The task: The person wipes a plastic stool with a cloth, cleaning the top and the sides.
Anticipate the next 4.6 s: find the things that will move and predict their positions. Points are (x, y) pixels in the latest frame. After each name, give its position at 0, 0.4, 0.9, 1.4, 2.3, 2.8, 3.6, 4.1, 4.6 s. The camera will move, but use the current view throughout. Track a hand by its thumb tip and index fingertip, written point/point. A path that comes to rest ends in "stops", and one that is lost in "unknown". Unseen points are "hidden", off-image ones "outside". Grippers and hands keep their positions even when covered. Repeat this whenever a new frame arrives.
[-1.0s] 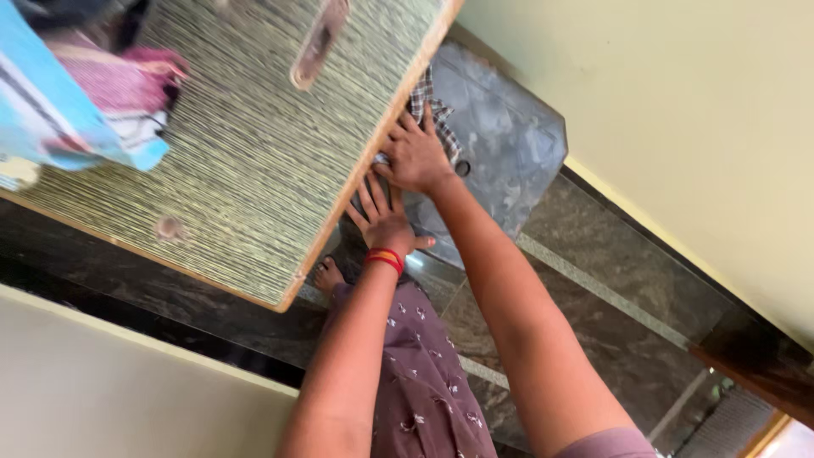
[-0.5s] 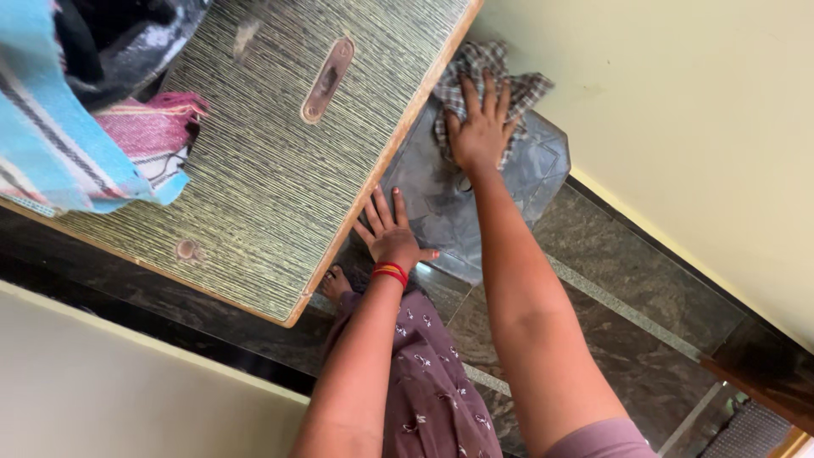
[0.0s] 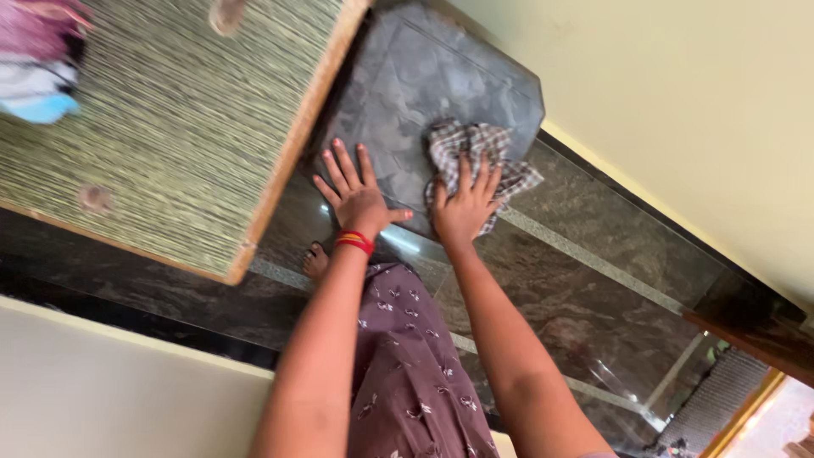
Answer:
checkered cloth: (476, 165) (480, 166) (481, 168) (480, 170) (434, 181) (401, 123) (495, 106) (470, 202) (411, 182)
left hand: (410, 215)/(355, 143) (418, 197)/(383, 162) (352, 332)/(353, 325) (350, 330)/(349, 322) (449, 203)/(450, 169) (399, 163)/(367, 121) (420, 155)/(388, 111) (420, 154)/(387, 110) (393, 167)/(369, 133)
right hand: (442, 180)/(466, 156) (446, 180)/(470, 155) (443, 180)/(469, 156) (441, 185)/(468, 158) (423, 230)/(421, 195) (394, 172)/(385, 144) (472, 147)/(493, 116) (449, 233)/(476, 221) (392, 229)/(383, 202)

